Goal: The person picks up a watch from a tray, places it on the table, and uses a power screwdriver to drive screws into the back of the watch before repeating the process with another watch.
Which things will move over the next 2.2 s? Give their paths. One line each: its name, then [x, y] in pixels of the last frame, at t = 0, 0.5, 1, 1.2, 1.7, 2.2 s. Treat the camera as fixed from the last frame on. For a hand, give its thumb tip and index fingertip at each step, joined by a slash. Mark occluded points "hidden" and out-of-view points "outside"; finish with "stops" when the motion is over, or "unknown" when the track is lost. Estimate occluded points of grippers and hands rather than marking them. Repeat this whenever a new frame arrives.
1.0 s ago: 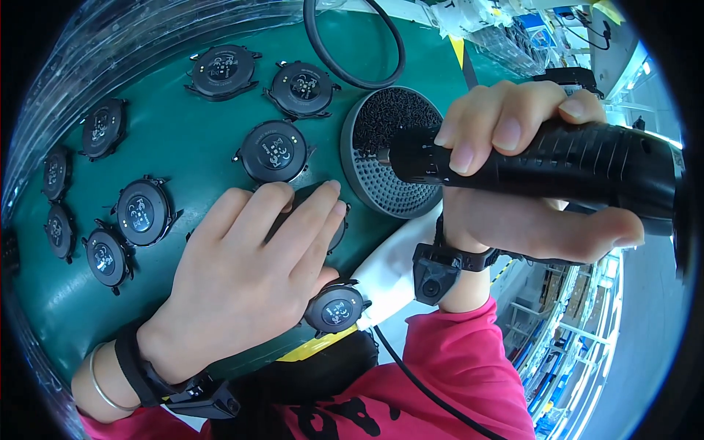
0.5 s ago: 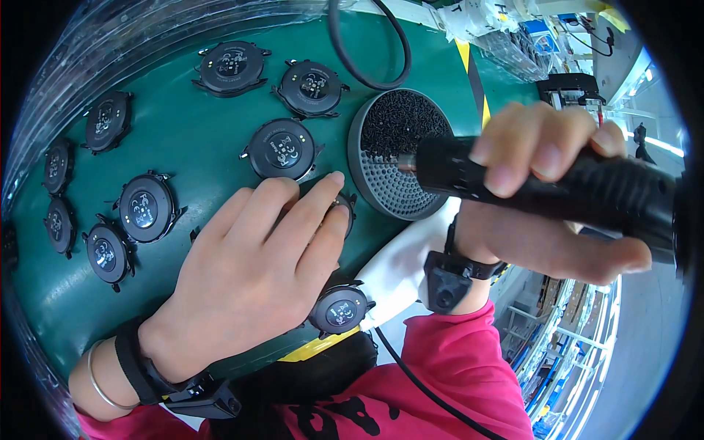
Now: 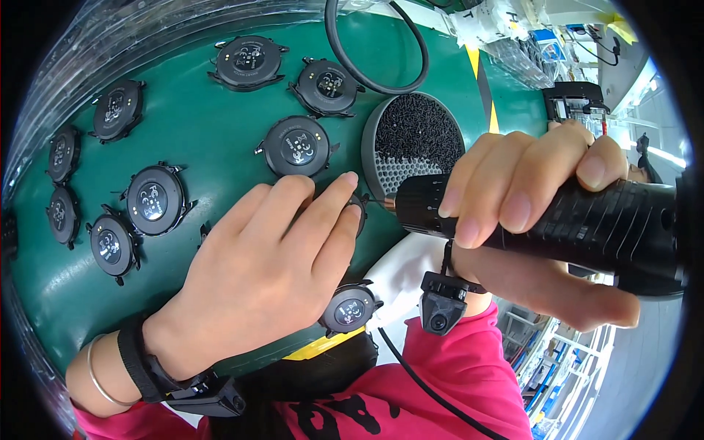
black power screwdriver: [539, 218] [550, 229] [538, 253] [546, 215] [541, 211] [528, 214]
left hand: [310, 266]/[340, 214] [333, 268]/[348, 223] [338, 260]/[335, 236] [333, 256]/[333, 228] stops
right hand: [605, 358]/[611, 170] [623, 364]/[622, 196] [612, 366]/[612, 216] [613, 368]/[621, 182] [589, 365]/[590, 180] [596, 399]/[618, 128]

